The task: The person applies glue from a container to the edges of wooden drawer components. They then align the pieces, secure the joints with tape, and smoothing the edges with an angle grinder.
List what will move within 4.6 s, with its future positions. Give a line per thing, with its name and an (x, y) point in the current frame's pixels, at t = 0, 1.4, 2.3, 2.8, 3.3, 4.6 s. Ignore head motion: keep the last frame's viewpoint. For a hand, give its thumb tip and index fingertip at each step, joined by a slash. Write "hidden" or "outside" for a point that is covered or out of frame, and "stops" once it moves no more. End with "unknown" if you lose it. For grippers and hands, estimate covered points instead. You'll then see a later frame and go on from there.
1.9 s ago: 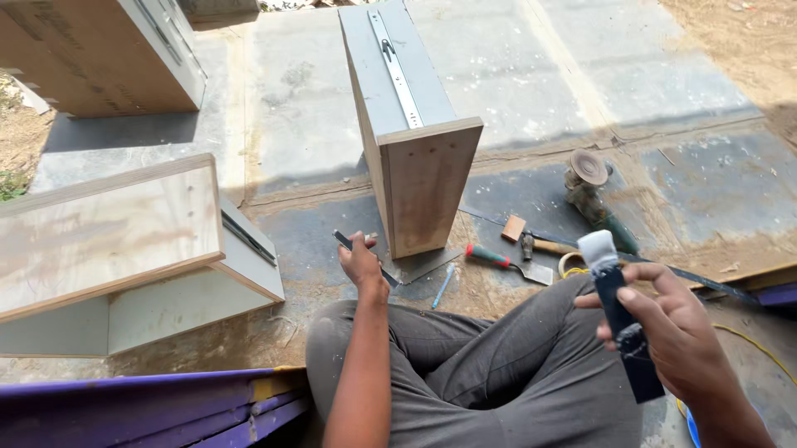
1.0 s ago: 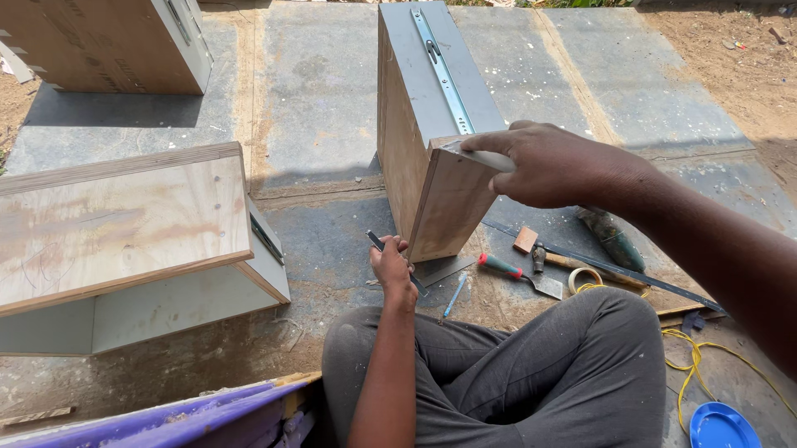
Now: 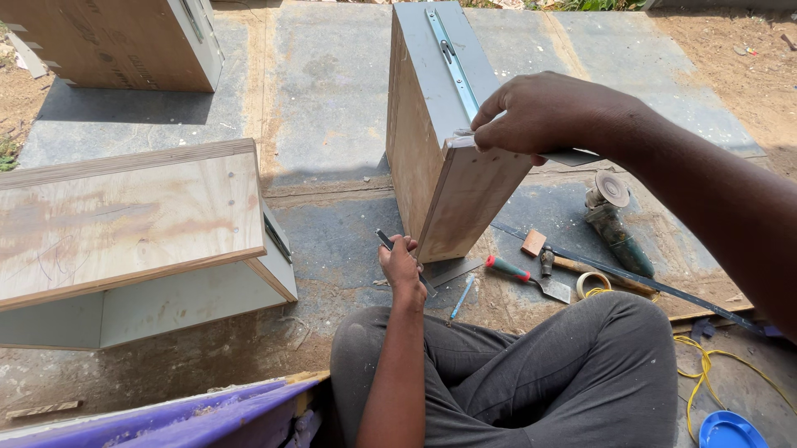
wide dark laminate glue spreader: (554, 156) (624, 173) outside outside outside (509, 192)
narrow laminate edge strip: (405, 261) (414, 261) (417, 268) hidden hidden (423, 275)
right hand: (486, 144)/(487, 134) (542, 161)/(539, 142) outside/(742, 221) outside outside (483, 196)/(479, 157)

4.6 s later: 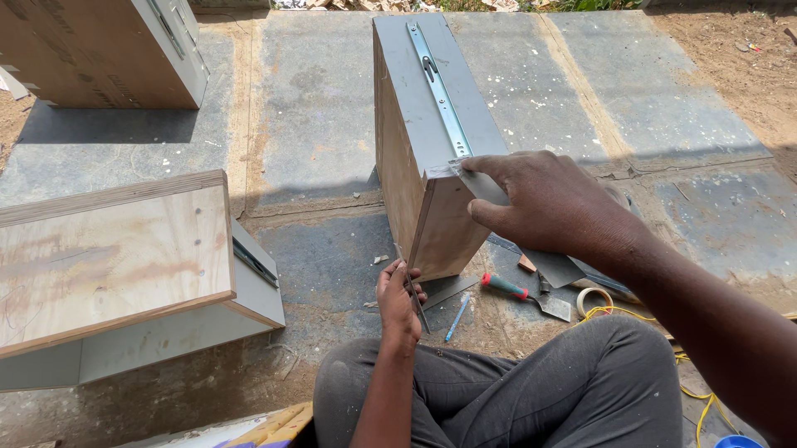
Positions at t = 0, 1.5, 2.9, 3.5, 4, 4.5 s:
wide dark laminate glue spreader: (504, 209) (510, 228) (611, 210) (621, 208) (557, 371) (580, 394)
narrow laminate edge strip: (413, 294) (411, 291) (406, 288) (408, 291) (479, 364) (504, 401)
left hand: (401, 264)/(403, 261) (401, 265)/(403, 262) (396, 265)/(396, 262) (396, 262)/(402, 260) (474, 334)/(484, 322) (495, 366)/(507, 364)
right hand: (475, 215)/(470, 169) (478, 221)/(478, 175) (561, 205)/(553, 168) (583, 211)/(576, 175) (575, 373)/(547, 330) (593, 406)/(565, 361)

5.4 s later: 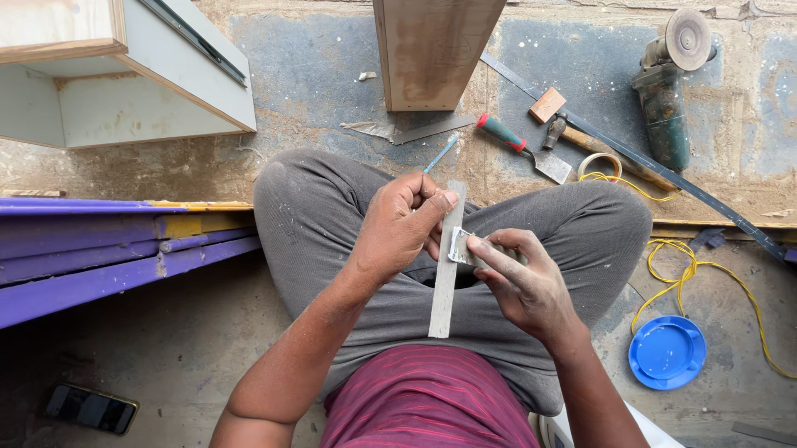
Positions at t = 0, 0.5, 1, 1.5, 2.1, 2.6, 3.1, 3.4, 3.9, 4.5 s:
wide dark laminate glue spreader: (479, 254) (471, 265) (462, 235) (452, 262) (448, 258) (450, 256) (433, 265) (442, 287) (465, 259) (469, 215)
narrow laminate edge strip: (447, 259) (430, 255) (426, 251) (427, 251) (426, 240) (420, 231) (418, 225) (410, 221) (430, 225) (431, 237)
left hand: (450, 193)/(443, 209) (444, 196)/(443, 187) (445, 195)/(454, 176) (444, 193)/(447, 179) (441, 180)/(443, 168) (432, 168)/(434, 155) (430, 162)/(432, 150) (422, 159)/(425, 147) (434, 161)/(437, 147) (440, 168)/(440, 163)
right hand: (478, 277)/(472, 244) (499, 284)/(475, 254) (493, 268)/(470, 233) (486, 274)/(463, 242) (476, 287)/(451, 254) (478, 287)/(454, 255) (468, 290)/(440, 260) (470, 300)/(444, 275) (473, 262)/(456, 235) (497, 239)/(478, 211)

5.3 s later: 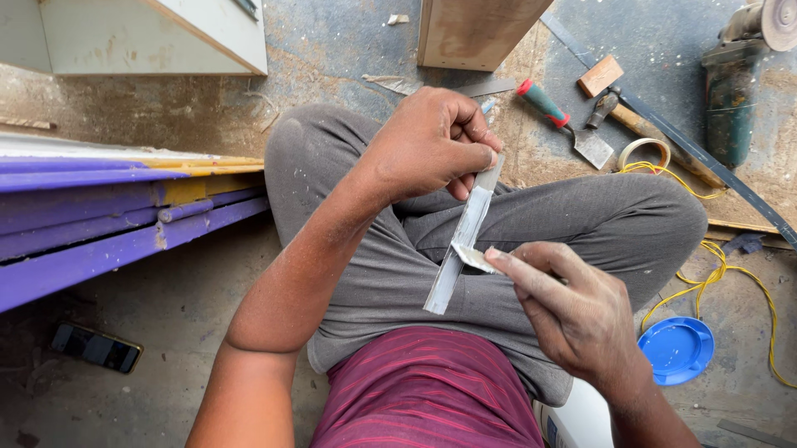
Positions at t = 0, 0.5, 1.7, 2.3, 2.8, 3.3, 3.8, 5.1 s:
wide dark laminate glue spreader: (479, 261) (501, 298) (444, 323) (526, 294) (533, 272) (566, 277) (557, 326) (465, 314)
narrow laminate edge strip: (464, 233) (465, 231) (461, 227) (436, 247) (435, 309) (464, 224) (444, 207) (454, 213)
left hand: (490, 153)/(490, 152) (486, 148)/(483, 146) (475, 146)/(475, 143) (479, 183)/(483, 172) (507, 253)/(529, 214) (449, 240)/(464, 187) (422, 181)/(443, 139) (462, 177)/(498, 154)
right hand: (515, 288)/(493, 255) (535, 288)/(510, 265) (492, 334)/(473, 311) (541, 311)/(539, 289) (556, 265)/(550, 249) (575, 279)/(589, 269) (553, 325)/(564, 307) (500, 318)/(489, 301)

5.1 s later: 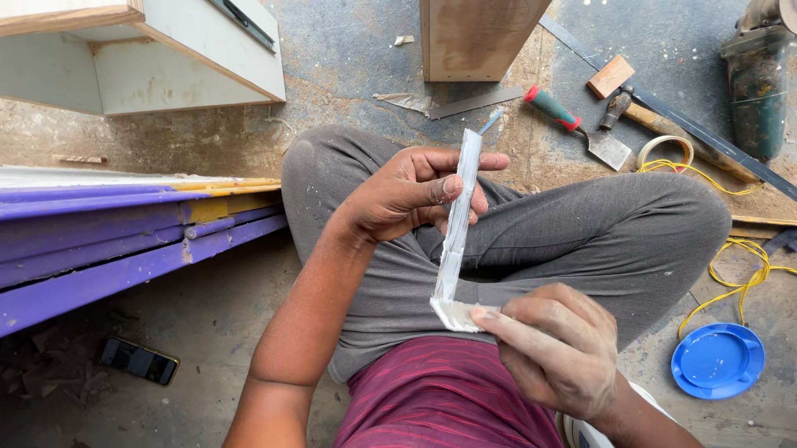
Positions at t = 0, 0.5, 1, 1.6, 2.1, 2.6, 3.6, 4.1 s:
wide dark laminate glue spreader: (471, 317) (516, 315) (473, 308) (498, 269) (497, 289) (501, 315) (470, 323) (691, 447)
narrow laminate edge strip: (457, 219) (453, 206) (455, 214) (461, 217) (461, 219) (460, 215) (416, 177) (407, 166)
left hand: (460, 184)/(498, 160) (448, 158)/(484, 140) (458, 175)/(495, 157) (466, 176)/(501, 157) (469, 179)/(507, 160) (467, 176)/(504, 156) (390, 142)/(428, 105) (389, 131)/(419, 116)
right hand: (507, 321)/(493, 303) (499, 332)/(481, 316) (499, 313)/(488, 291) (516, 287)/(509, 267) (512, 296)/(506, 282) (504, 325)/(495, 309) (482, 325)/(475, 305) outside/(739, 421)

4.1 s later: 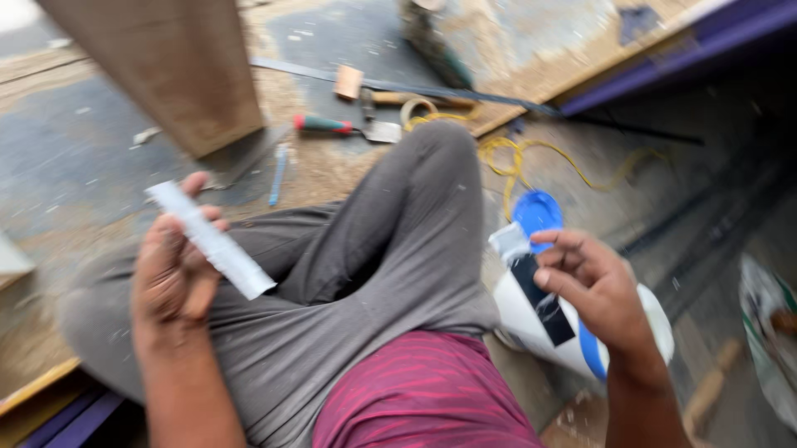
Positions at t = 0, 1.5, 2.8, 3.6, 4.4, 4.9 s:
narrow laminate edge strip: (212, 240) outside outside outside outside outside
left hand: (167, 221)/(193, 192) outside outside outside outside outside
right hand: (545, 280)/(539, 247) (407, 201)/(405, 189) outside outside outside outside

